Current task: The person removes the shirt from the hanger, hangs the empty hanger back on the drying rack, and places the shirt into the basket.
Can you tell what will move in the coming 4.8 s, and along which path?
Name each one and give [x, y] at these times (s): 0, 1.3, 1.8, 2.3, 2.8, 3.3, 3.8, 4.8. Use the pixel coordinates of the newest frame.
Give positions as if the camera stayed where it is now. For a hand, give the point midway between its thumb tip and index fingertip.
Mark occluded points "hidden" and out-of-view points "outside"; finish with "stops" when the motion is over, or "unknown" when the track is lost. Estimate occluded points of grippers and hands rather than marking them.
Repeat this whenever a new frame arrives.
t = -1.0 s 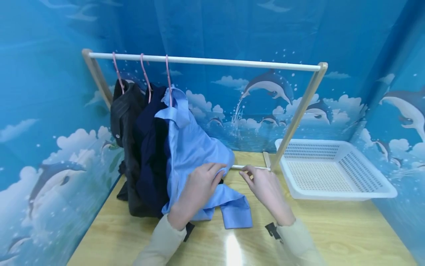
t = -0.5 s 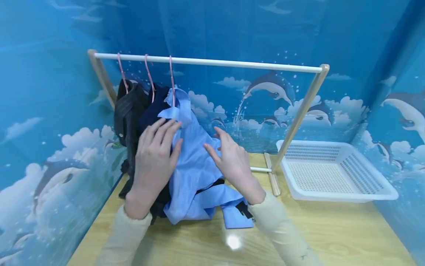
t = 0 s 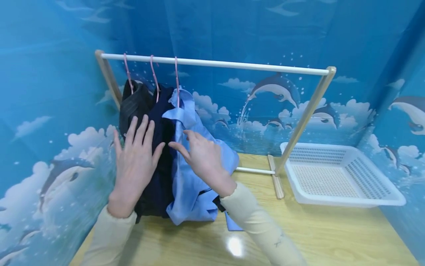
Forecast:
light blue button-up shirt: [196, 159] [206, 148] [216, 149] [221, 150] [228, 154] [235, 165] [242, 173] [253, 182]
pink wire hanger: [179, 113] [199, 100] [209, 101] [214, 104] [220, 112] [227, 125] [235, 137] [247, 149]
right hand: [177, 139] [217, 127] [233, 128] [241, 132] [252, 142] [259, 151] [270, 157] [287, 166]

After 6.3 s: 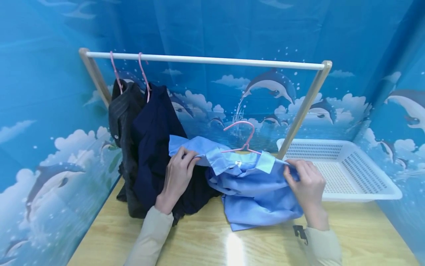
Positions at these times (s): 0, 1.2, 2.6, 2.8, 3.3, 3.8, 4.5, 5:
light blue button-up shirt: [251, 185] [245, 187] [244, 187] stops
pink wire hanger: [242, 157] [240, 163] [244, 163] [241, 163] [232, 171] [245, 163] [247, 164] [241, 164]
left hand: [199, 158] [197, 167] [201, 165] [203, 166] [214, 166] [201, 155] [196, 164] [201, 166]
right hand: [288, 163] [273, 166] [276, 168] [272, 170] [262, 175] [277, 171] [277, 169] [270, 171]

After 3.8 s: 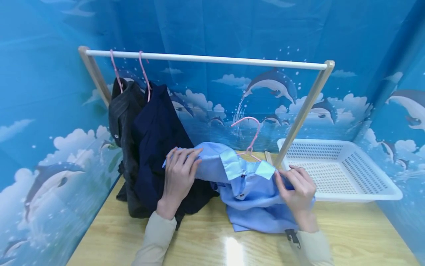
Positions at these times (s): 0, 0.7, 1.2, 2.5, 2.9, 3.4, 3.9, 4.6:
pink wire hanger: [246, 163] [248, 164] [242, 164] [216, 160] [217, 160] [219, 162] [214, 160] [212, 157]
left hand: [202, 155] [197, 164] [201, 166] [193, 160] [195, 161] [196, 161] [191, 159] [188, 157]
right hand: [278, 172] [278, 169] [271, 171] [293, 167] [291, 161] [274, 175] [284, 169] [282, 172]

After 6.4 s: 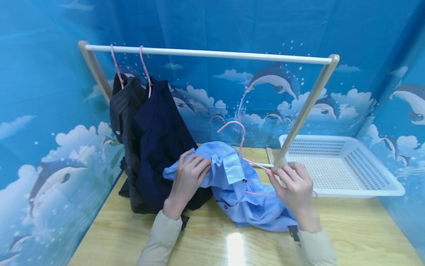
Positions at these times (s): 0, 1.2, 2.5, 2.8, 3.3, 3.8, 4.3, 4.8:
pink wire hanger: [238, 170] [323, 154] [287, 108] [276, 102] [267, 107] [260, 107] stops
left hand: [211, 164] [193, 155] [198, 158] [199, 158] [200, 158] [200, 158] [203, 159] [212, 165]
right hand: [270, 172] [364, 164] [320, 118] [306, 108] [294, 115] [293, 116] [262, 151] [236, 189]

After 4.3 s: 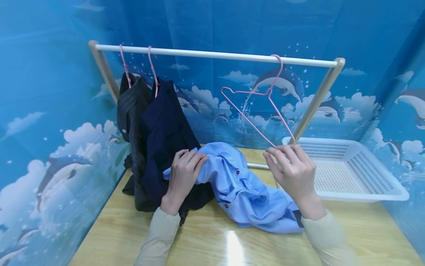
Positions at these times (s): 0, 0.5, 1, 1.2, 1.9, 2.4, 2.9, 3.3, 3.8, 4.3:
light blue button-up shirt: [240, 190] [237, 189] [236, 189] [236, 189] [236, 189] [235, 189] [232, 190] [230, 189] [232, 197] [234, 200]
left hand: [207, 159] [216, 165] [224, 179] [219, 171] [215, 177] [230, 192] [224, 194] [222, 194] [221, 184] [237, 185]
right hand: [267, 151] [239, 190] [245, 194] [249, 194] [268, 207] [277, 201] [249, 183] [231, 173] [246, 193] [250, 186]

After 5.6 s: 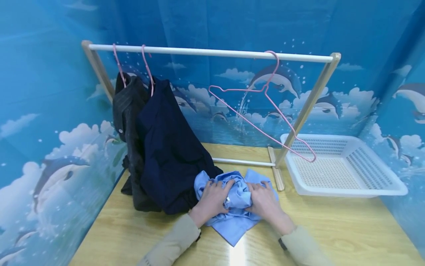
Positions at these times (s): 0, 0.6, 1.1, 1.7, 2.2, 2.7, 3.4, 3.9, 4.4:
light blue button-up shirt: [236, 200] [239, 192] [263, 174] [310, 159] [325, 169] [317, 177] [338, 171] [328, 176] [324, 174]
left hand: [232, 196] [238, 187] [261, 175] [305, 158] [325, 172] [321, 175] [339, 178] [326, 192] [317, 171]
right hand: [245, 197] [252, 190] [282, 176] [334, 162] [351, 169] [342, 179] [367, 172] [350, 187] [338, 183]

